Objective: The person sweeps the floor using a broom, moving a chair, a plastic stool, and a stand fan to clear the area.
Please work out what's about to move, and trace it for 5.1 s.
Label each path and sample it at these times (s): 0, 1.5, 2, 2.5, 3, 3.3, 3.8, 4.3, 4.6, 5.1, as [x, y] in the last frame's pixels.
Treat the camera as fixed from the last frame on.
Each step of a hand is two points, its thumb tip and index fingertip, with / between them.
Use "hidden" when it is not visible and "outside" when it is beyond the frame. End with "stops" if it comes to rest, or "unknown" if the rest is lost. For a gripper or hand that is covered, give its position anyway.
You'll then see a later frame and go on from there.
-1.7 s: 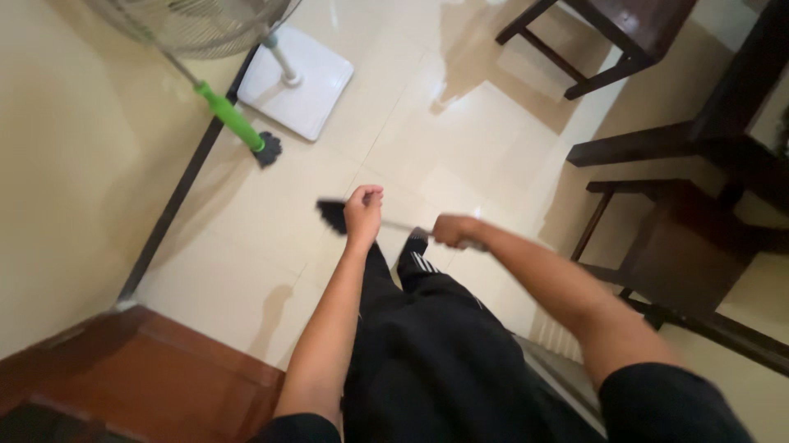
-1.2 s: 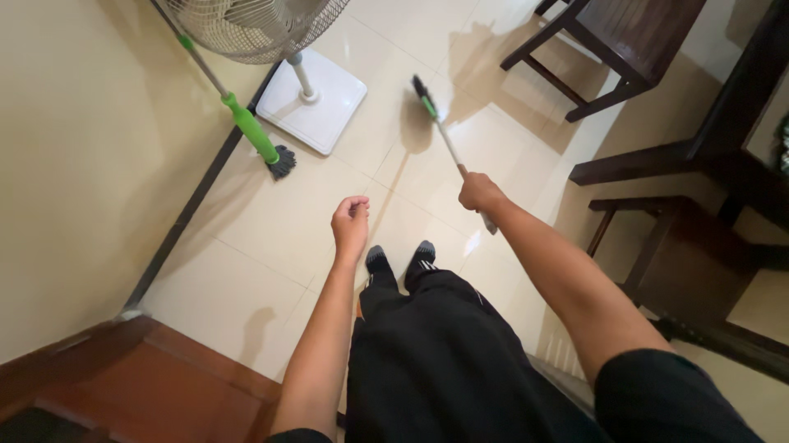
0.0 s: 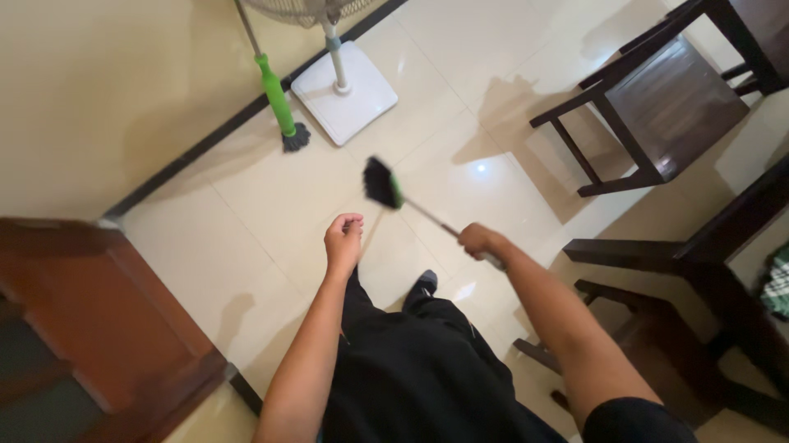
broom with green head and black bristles: [422, 210] [398, 316] [450, 248] [434, 339] [474, 234] [504, 199] [454, 337] [474, 295] [517, 202] [523, 185]
left hand: [356, 222]/[360, 219] [354, 381]/[355, 378] [387, 342]/[388, 339] [417, 334]/[414, 328] [436, 305]/[434, 300] [442, 293]/[440, 289] [428, 316]/[428, 309] [436, 316]/[435, 309] [464, 275]/[462, 270] [488, 248]/[486, 243]
right hand: [460, 251]/[464, 253] [455, 324]/[455, 322] [483, 285]/[489, 282] [462, 335]/[465, 337] [522, 243]/[528, 244] [529, 239]/[525, 226] [492, 345]/[488, 343] [516, 300]/[516, 299] [557, 220]/[553, 216] [569, 210]/[564, 206]

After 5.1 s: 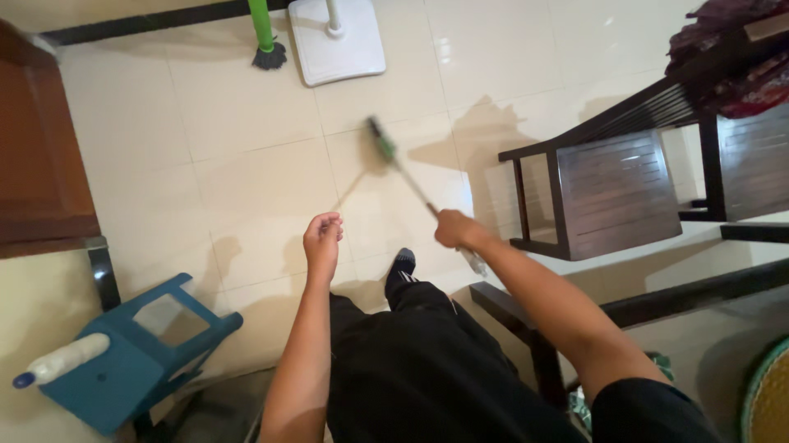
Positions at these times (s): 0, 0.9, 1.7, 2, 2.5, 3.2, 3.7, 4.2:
broom with green head and black bristles: [415, 187] [419, 193] [383, 176] [366, 172] [469, 61] outside outside outside
left hand: [336, 222]/[339, 217] [342, 223]/[344, 219] [375, 126]/[376, 123] [371, 93]/[373, 91] [393, 63]/[394, 62] [438, 20]/[437, 19] [434, 29]/[431, 26] [460, 4]/outside
right hand: [443, 230]/[446, 227] [463, 224]/[465, 222] [410, 192]/[410, 199] [401, 193]/[407, 194] [509, 101]/[508, 100] [486, 15]/[481, 25] [494, 4]/[500, 7] [528, 30]/[531, 36]

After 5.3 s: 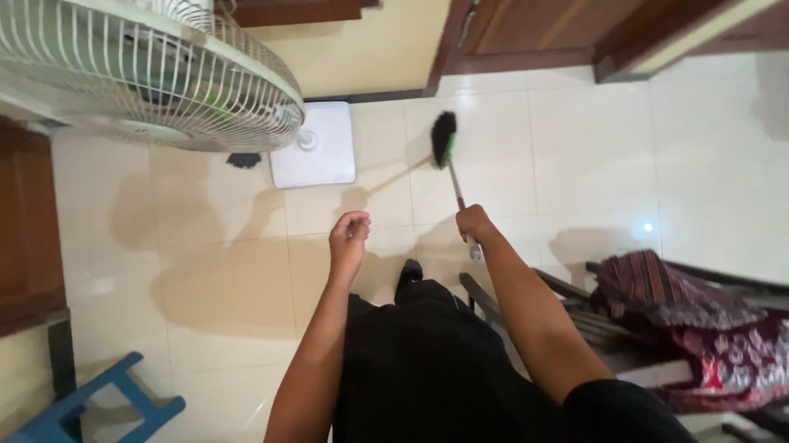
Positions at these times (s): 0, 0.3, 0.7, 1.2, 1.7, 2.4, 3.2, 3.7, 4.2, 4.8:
broom with green head and black bristles: [455, 182] [462, 214] [360, 278] [350, 283] [466, 256] [372, 276] [378, 284] [298, 408] outside [277, 343]
left hand: [366, 220]/[367, 217] [380, 224]/[382, 220] [347, 246]/[350, 243] [310, 268]/[313, 265] [351, 253]/[355, 250] [397, 243]/[402, 242] [368, 265]/[373, 267] [343, 361]/[347, 364] [286, 405]/[288, 409] [308, 389]/[310, 396]
right hand: [460, 228]/[464, 235] [463, 253]/[464, 258] [382, 311]/[387, 316] [381, 328]/[383, 325] [453, 300]/[457, 287] [374, 323]/[379, 322] [346, 321]/[344, 321] [238, 417]/[245, 409] outside [235, 351]/[237, 342]

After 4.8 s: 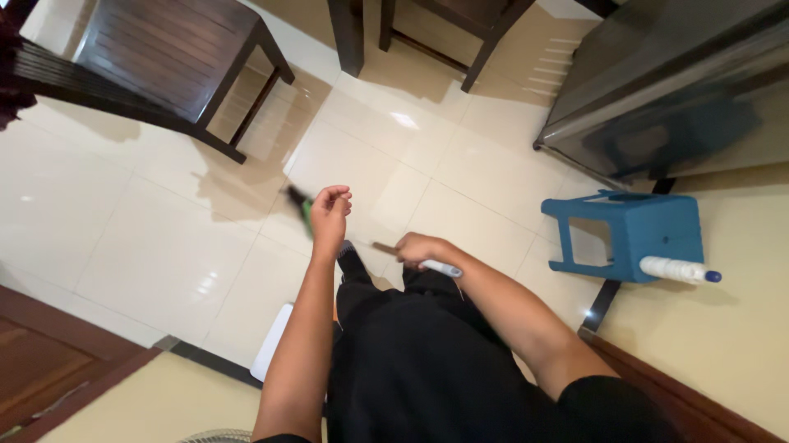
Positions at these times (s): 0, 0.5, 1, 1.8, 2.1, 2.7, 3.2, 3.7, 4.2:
broom with green head and black bristles: [367, 242] [386, 196] [445, 113] [428, 102] [406, 140] [398, 191] [467, 201] [340, 250] [441, 233]
left hand: [344, 198]/[347, 191] [331, 182]/[336, 175] [343, 159]/[346, 156] [374, 157]/[378, 151] [347, 165]/[351, 159] [320, 177]/[326, 171] [327, 196]/[332, 191] [326, 212]/[329, 204] [372, 233]/[376, 228]
right hand: [401, 261]/[400, 264] [412, 240]/[412, 244] [433, 156]/[438, 158] [432, 143]/[440, 133] [415, 195]/[417, 193] [425, 240]/[421, 240] [463, 248]/[464, 252] [367, 275]/[367, 277] [462, 283]/[461, 285]

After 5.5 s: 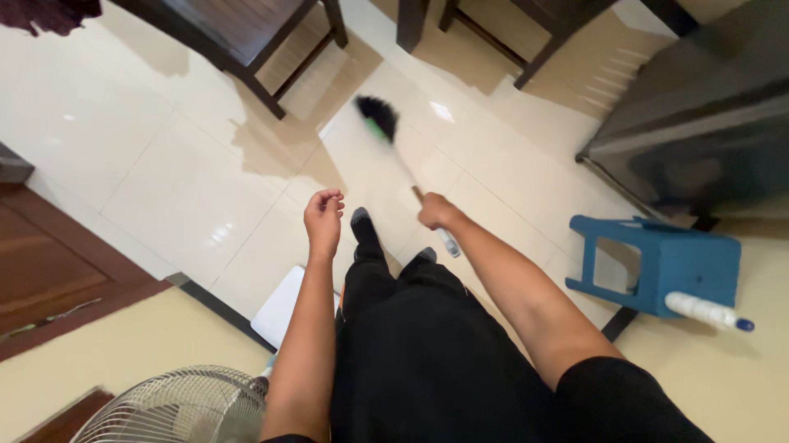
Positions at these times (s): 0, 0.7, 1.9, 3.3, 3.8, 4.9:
broom with green head and black bristles: [407, 170] [428, 177] [414, 269] [418, 260] [479, 286] [590, 305]
left hand: [334, 198]/[338, 193] [355, 161]/[361, 158] [446, 237]/[452, 236] [452, 225]/[458, 227] [463, 236]/[469, 241] [517, 274]/[521, 276]
right hand: [428, 217]/[429, 216] [446, 231]/[445, 234] [422, 304]/[424, 310] [411, 302]/[405, 307] [449, 333]/[444, 333] [547, 324]/[550, 326]

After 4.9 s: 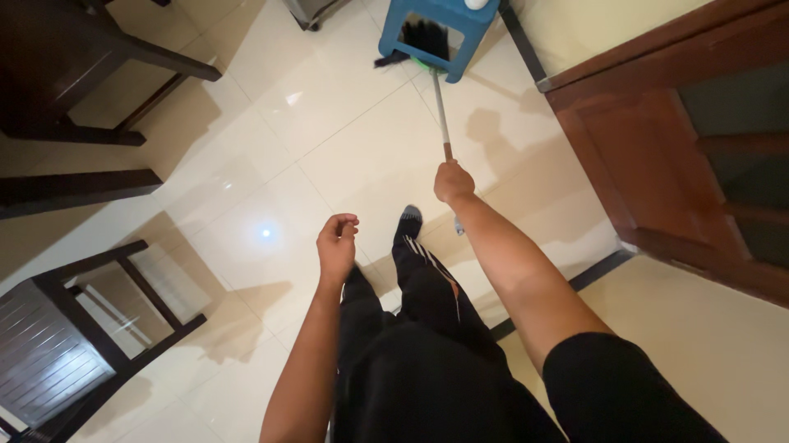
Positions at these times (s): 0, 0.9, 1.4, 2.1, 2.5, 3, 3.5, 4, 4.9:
broom with green head and black bristles: [441, 117] [345, 269] [401, 271] [518, 181] [446, 229] [409, 279] [498, 164] [461, 209] [475, 254]
left hand: [348, 225]/[354, 219] [308, 260]/[312, 254] [345, 259]/[350, 256] [395, 240]/[397, 236] [408, 262]/[409, 256] [390, 279]/[389, 272] [408, 269]/[409, 263] [405, 299]/[405, 292] [405, 333]/[405, 326]
right hand: [445, 174]/[453, 167] [372, 305]/[375, 293] [423, 320]/[424, 322] [539, 237]/[541, 235] [485, 262]/[487, 253] [461, 285]/[465, 285] [539, 217]/[536, 207] [510, 248]/[509, 243] [526, 277]/[527, 277]

